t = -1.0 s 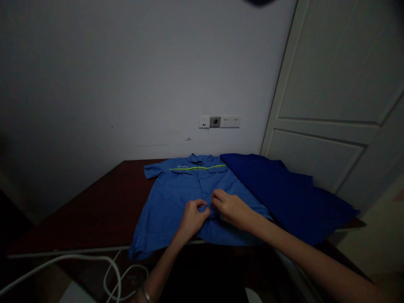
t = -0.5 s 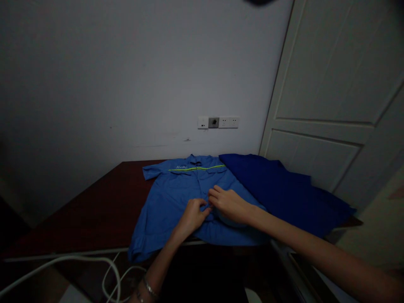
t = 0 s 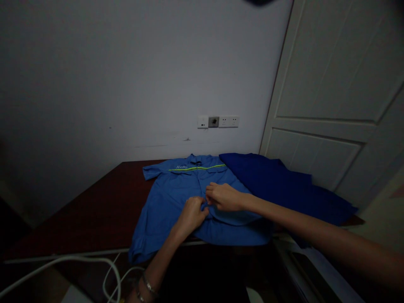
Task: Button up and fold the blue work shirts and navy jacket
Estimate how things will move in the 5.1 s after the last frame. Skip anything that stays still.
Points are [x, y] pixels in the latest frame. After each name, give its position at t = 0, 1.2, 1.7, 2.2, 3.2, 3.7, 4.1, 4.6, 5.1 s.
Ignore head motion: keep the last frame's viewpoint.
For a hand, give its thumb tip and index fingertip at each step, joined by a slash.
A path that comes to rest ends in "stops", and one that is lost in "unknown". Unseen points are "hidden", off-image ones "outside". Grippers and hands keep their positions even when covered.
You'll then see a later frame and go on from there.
blue work shirt with reflective stripe: [199, 194] [201, 198] [202, 199] [201, 195] [197, 193] [189, 194] [186, 191] [180, 193] [181, 194]
left hand: [207, 207]/[208, 206] [195, 204]/[195, 203] [134, 148]/[141, 148] [157, 169]/[152, 171] [177, 173]/[176, 168] [170, 173]/[169, 168] unknown
right hand: [214, 202]/[212, 204] [225, 200]/[223, 199] [261, 208]/[264, 210] [260, 209]/[262, 208] [204, 176]/[207, 170] unknown

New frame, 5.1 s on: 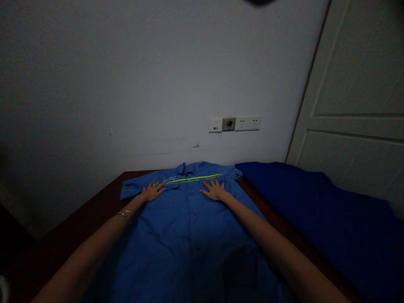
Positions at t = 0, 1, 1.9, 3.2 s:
blue work shirt with reflective stripe: [190, 215] [189, 228] [190, 235] [191, 219]
left hand: [166, 189]/[165, 183] [126, 234]/[119, 240] [113, 243]/[107, 251] [160, 192]/[157, 183]
right hand: [200, 190]/[203, 182] [267, 241]/[266, 219] [291, 259]/[281, 228] [230, 173]/[229, 170]

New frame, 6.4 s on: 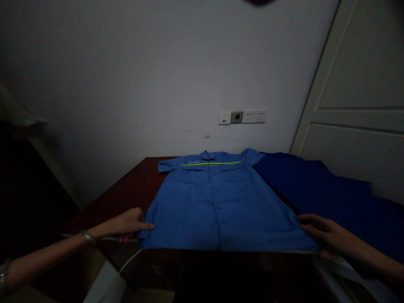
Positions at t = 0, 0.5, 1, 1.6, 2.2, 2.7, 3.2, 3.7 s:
left hand: [155, 224]/[137, 234] [144, 230]/[135, 234] [170, 181]/[160, 189] [164, 181]/[164, 182] [202, 222]/[210, 207] [195, 232]/[204, 212] [180, 217]/[188, 207] [200, 184]/[203, 177]
right hand: [300, 226]/[294, 219] [303, 238]/[291, 216] [258, 193]/[255, 189] [250, 186]/[251, 181] [235, 210]/[230, 196] [234, 220]/[228, 203] [257, 208]/[251, 198] [213, 187]/[209, 178]

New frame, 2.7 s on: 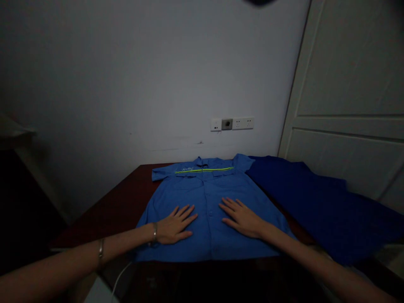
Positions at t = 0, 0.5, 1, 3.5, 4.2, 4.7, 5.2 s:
blue work shirt with reflective stripe: [206, 203] [207, 203] [205, 201] [204, 191] [204, 199] [205, 199] [204, 192]
left hand: [190, 237]/[198, 217] [175, 223]/[183, 213] [194, 190]/[197, 183] unknown
right hand: [226, 223]/[220, 206] [248, 210]/[242, 200] [206, 192]/[203, 184] [241, 152]/[247, 153] [248, 154]/[250, 154] [207, 164]/[204, 164] [155, 183]/[155, 182]

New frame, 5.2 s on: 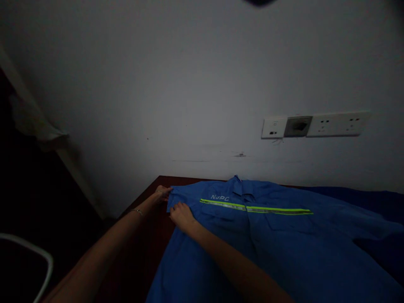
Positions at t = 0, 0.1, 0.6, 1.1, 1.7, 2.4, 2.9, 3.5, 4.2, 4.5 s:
blue work shirt with reflective stripe: [252, 251] [252, 249] [252, 248] [252, 248] [252, 247] [252, 247] [251, 246] [253, 249] [253, 254] [257, 264]
right hand: [172, 215]/[173, 213] [173, 214]/[172, 214] [172, 215]/[171, 215] [169, 216]/[169, 212] [170, 217]/[169, 218] [172, 215]/[169, 215] [170, 215]/[171, 216] [168, 222]/[170, 219] [169, 231]/[166, 225] [263, 199]/[251, 194]

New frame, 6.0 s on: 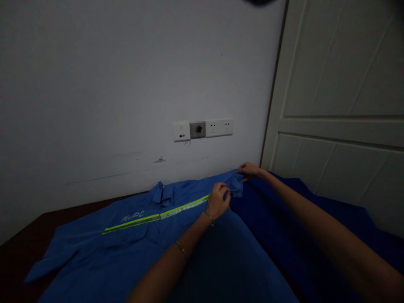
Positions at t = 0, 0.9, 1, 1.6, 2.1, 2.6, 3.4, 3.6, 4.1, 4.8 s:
left hand: [230, 193]/[232, 192] [241, 205]/[242, 202] [245, 207]/[248, 203] [209, 188]/[207, 185] [191, 190]/[190, 184] [152, 200]/[160, 195] unknown
right hand: [234, 172]/[238, 174] [231, 171]/[234, 175] [232, 169]/[233, 172] [234, 178]/[233, 174] [228, 207]/[232, 193] [214, 199]/[215, 190] [175, 209]/[175, 200] [167, 200]/[165, 195] [165, 195]/[163, 191] [106, 296]/[103, 268]

